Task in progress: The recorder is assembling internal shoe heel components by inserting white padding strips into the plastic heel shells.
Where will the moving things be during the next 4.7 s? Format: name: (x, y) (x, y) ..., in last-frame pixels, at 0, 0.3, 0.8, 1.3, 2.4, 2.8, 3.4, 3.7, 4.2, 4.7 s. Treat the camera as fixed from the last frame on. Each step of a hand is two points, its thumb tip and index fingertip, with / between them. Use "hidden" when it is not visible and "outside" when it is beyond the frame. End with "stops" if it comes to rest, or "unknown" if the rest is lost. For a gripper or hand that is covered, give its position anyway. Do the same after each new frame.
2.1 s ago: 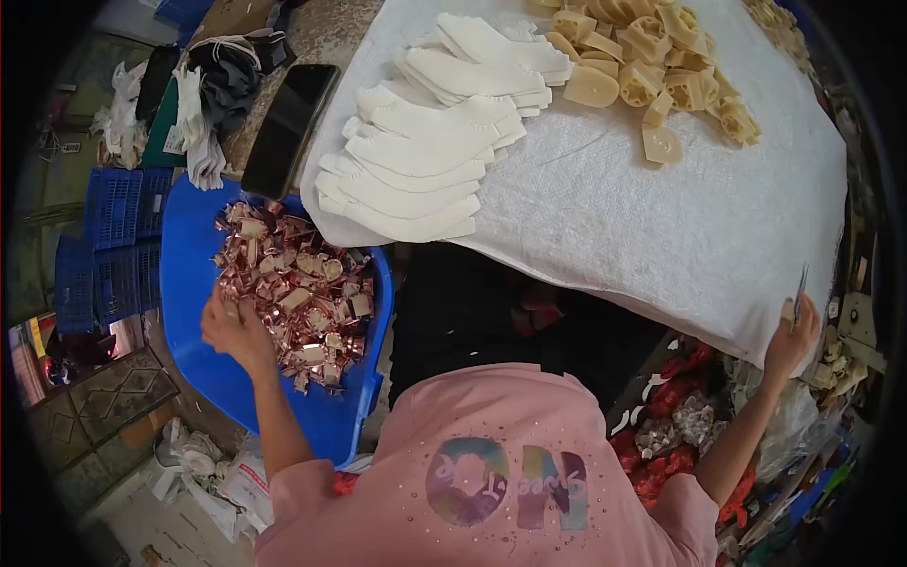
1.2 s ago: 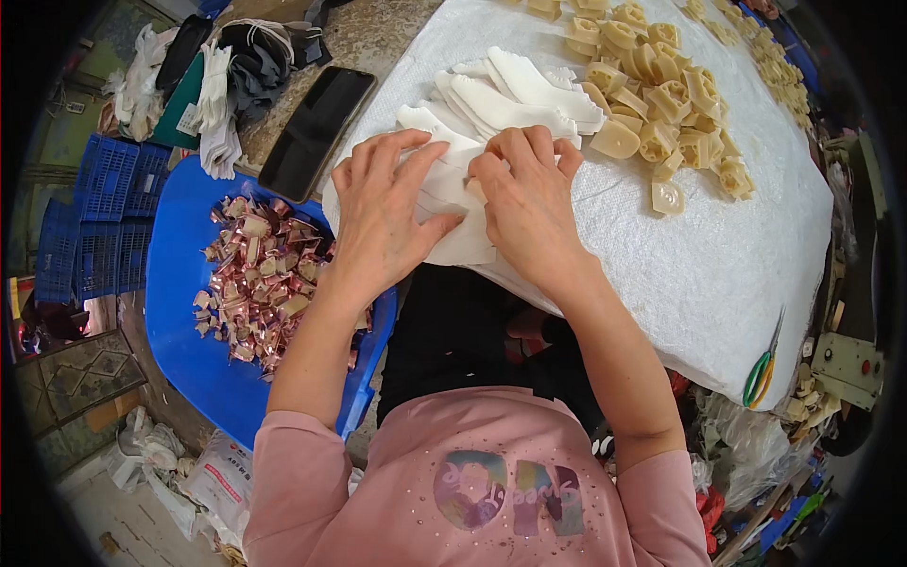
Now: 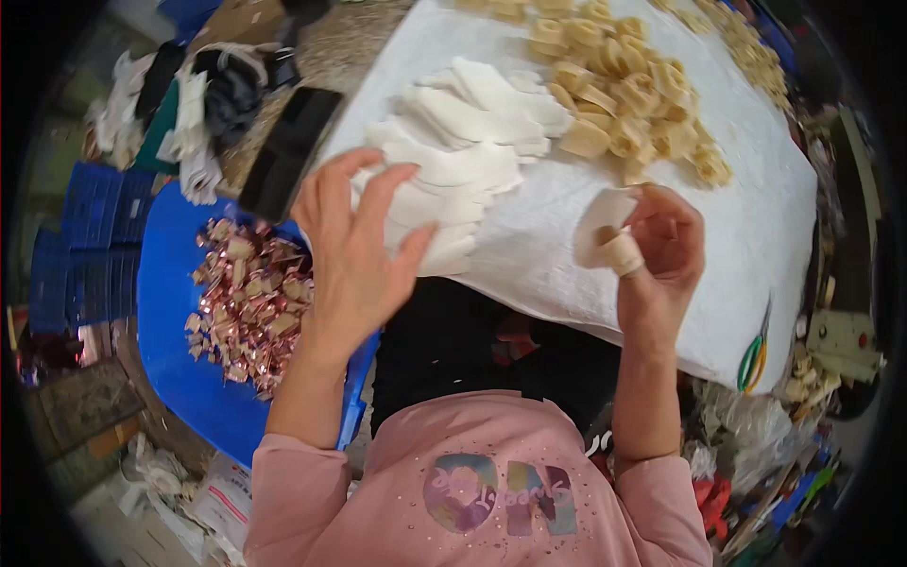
curved white strip with metallic pink face: (432, 173) (511, 256) (520, 254) (515, 274) (513, 287) (510, 295) (513, 306) (501, 297) (505, 301) (517, 309)
beige plastic heel shell: (636, 174) (636, 174) (652, 220) (612, 314) (592, 296) (583, 297) (586, 317) (571, 307) (566, 313) (580, 323)
left hand: (418, 227)/(405, 171) (538, 270)/(556, 259) (534, 255)/(555, 233) (551, 283)/(574, 270) (550, 288)/(556, 274) (551, 301)/(559, 276) (552, 317)/(566, 296) (546, 306)/(545, 291) (538, 302)/(541, 295) (554, 319)/(559, 307)
right hand: (610, 235)/(638, 198) (614, 245)/(618, 218) (663, 242)/(662, 204) (597, 315)/(627, 302) (587, 321)/(594, 304) (573, 327)/(580, 318) (577, 333)/(581, 318) (575, 333)/(575, 324) (571, 332)/(573, 328) (570, 340)/(573, 326)

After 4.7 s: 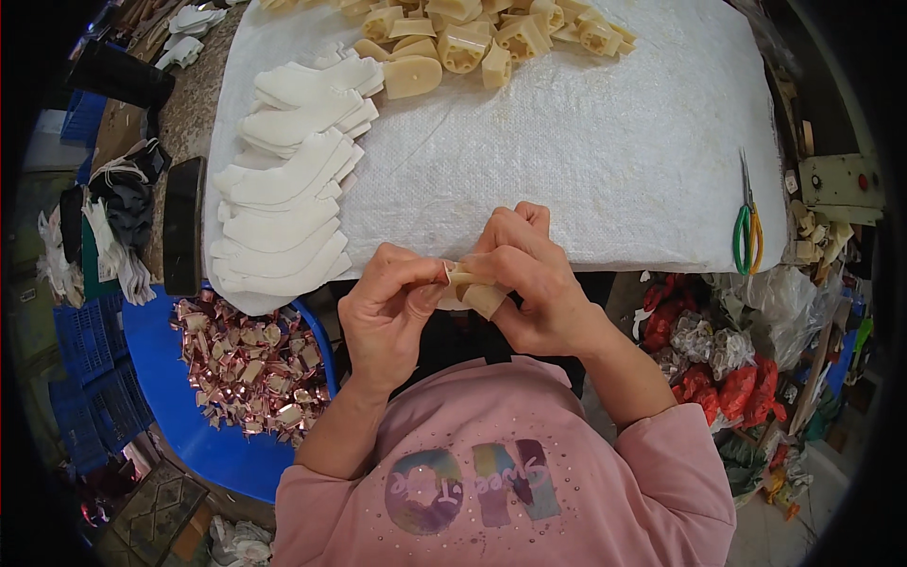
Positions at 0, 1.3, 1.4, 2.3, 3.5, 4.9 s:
curved white strip with metallic pink face: (448, 274) (497, 272) (498, 273) (484, 294) (502, 280) (457, 258)
beige plastic heel shell: (461, 281) (481, 298) (484, 293) (481, 297) (479, 264) (463, 280)
left hand: (442, 284)/(445, 267) (461, 312)/(466, 310) (464, 308)/(472, 302) (474, 304)/(462, 316) (478, 288)/(468, 281) (441, 268)/(439, 207)
right hand: (486, 294)/(470, 282) (542, 276)/(512, 259) (540, 285)/(512, 264) (486, 295)/(470, 248) (509, 275)/(495, 215) (473, 282)/(440, 249)

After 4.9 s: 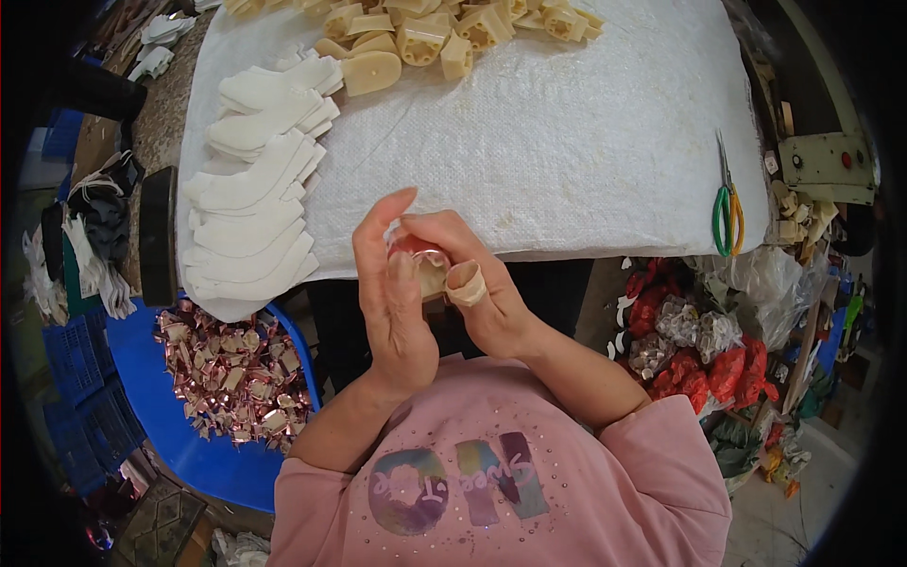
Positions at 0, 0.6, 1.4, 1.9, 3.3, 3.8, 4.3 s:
curved white strip with metallic pink face: (421, 251) (402, 245) (435, 291) (439, 250) (223, 308) hidden hidden
beige plastic heel shell: (428, 274) (423, 255) (439, 264) (446, 275) (226, 326) hidden hidden
left hand: (402, 262)/(402, 200) (338, 247)/(403, 181) (447, 286)/(425, 228) (460, 280)/(433, 239) (238, 318)/(202, 314) (214, 309)/(191, 293) (316, 229)/(312, 191)
right hand: (438, 275)/(403, 243) (465, 240)/(409, 214) (461, 220)/(450, 224) (464, 239)/(452, 242) (391, 207)/(360, 176) (349, 144)/(325, 122) (290, 175)/(286, 164)

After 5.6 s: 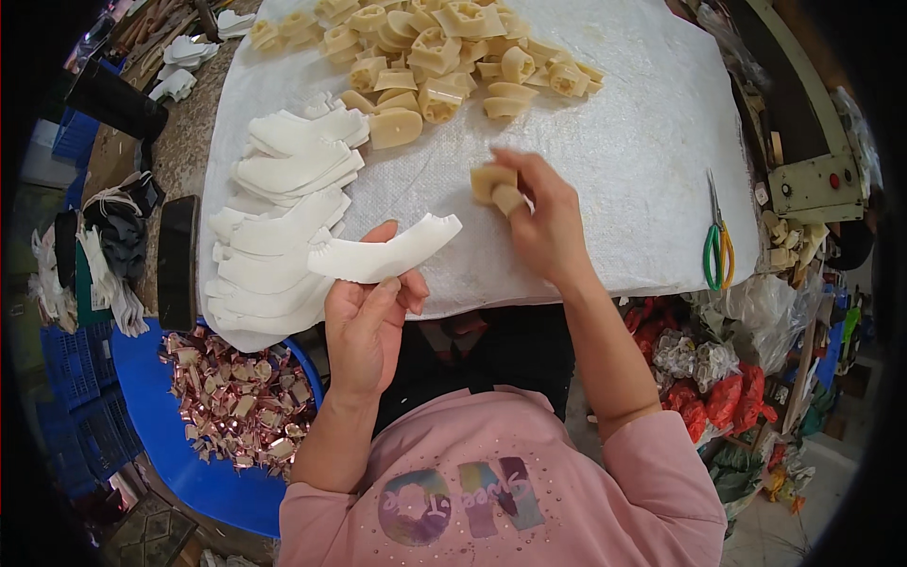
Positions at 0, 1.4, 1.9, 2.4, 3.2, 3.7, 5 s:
curved white strip with metallic pink face: (385, 255) (404, 294) (416, 305) (429, 306) (419, 262) (467, 301) (427, 306)
beige plastic heel shell: (492, 183) (445, 302) (436, 294) (445, 302) (394, 291) (453, 322) (449, 310)
left hand: (376, 261)/(392, 224) (390, 303)/(415, 265) (411, 308)/(417, 283) (428, 303)/(424, 290) (398, 311)/(395, 309) (441, 336)/(442, 334) (446, 315)/(428, 298)
right hand: (506, 195)/(494, 161) (457, 299)/(459, 285) (464, 315)/(454, 309) (458, 311)/(442, 302) (455, 334)/(460, 302) (511, 302)/(484, 286) (474, 299)/(453, 266)

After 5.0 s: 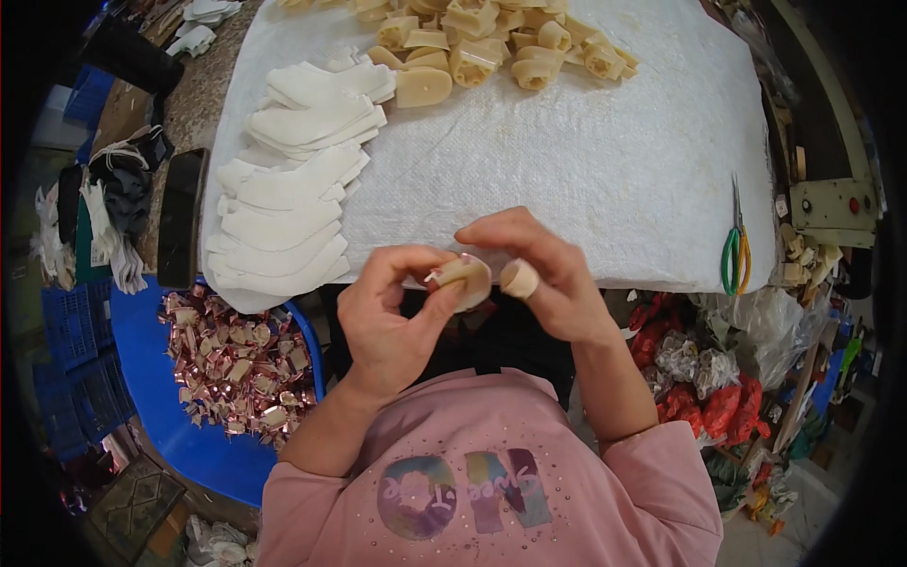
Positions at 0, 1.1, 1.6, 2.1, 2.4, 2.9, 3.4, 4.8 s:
curved white strip with metallic pink face: (442, 274) (467, 273) (449, 269) (456, 293) (458, 263) (442, 258) (452, 277) (472, 264)
beige plastic heel shell: (465, 281) (493, 260) (462, 292) (473, 308) (461, 283) (461, 272) (472, 294) (476, 289)
left hand: (461, 286)/(442, 267) (476, 329)/(477, 303) (449, 284)/(457, 231) (468, 309)/(468, 226) (440, 264)/(445, 212) (386, 257)/(450, 191) (437, 299)/(450, 205) (471, 300)/(467, 246)
right hand: (492, 271)/(473, 234) (487, 304)/(485, 247) (461, 312)/(462, 258) (463, 290)/(446, 286) (472, 290)/(446, 247) (516, 257)/(457, 226) (473, 268)/(474, 270) (504, 247)/(490, 259)

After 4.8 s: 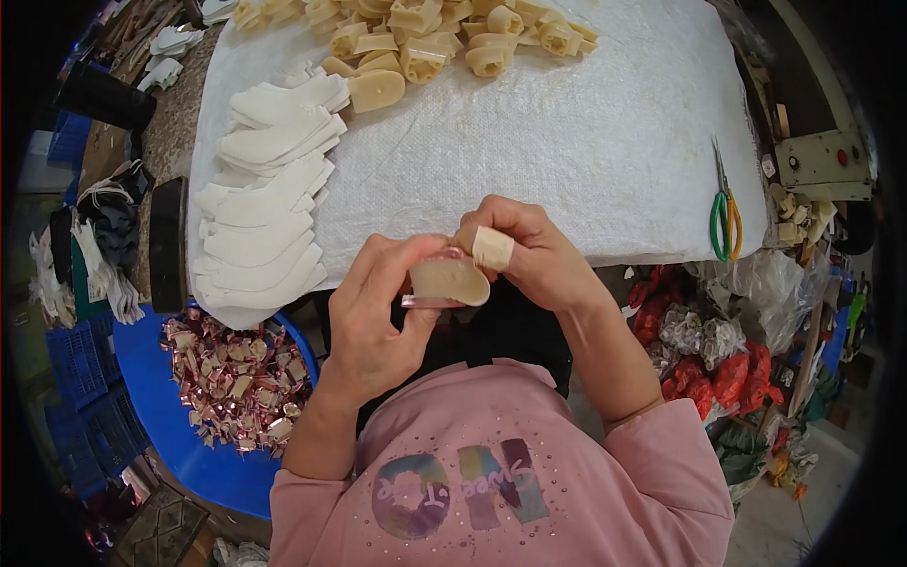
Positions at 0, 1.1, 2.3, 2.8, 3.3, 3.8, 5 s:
green and yellow handled scissors: (724, 204) (724, 204) (728, 203) (712, 206) (518, 283) (518, 273) (532, 284)
curved white strip with metallic pink face: (442, 257) (440, 237) (376, 253) (382, 260) (375, 267) (380, 261) (399, 290)
beige plastic heel shell: (449, 281) (441, 270) (395, 265) (405, 271) (400, 275) (406, 267) (420, 299)
left hand: (447, 293)/(434, 240) (457, 264)/(421, 250) (358, 255)/(396, 208) (372, 284)/(397, 221) (387, 299)/(391, 226) (390, 294)/(398, 223) (384, 294)/(438, 258)
right hand: (471, 237)/(461, 250) (460, 247)/(443, 229) (734, 233)/(742, 210) (694, 222)/(726, 189) (534, 314)/(539, 242) (533, 300)/(535, 236) (547, 292)/(543, 246)

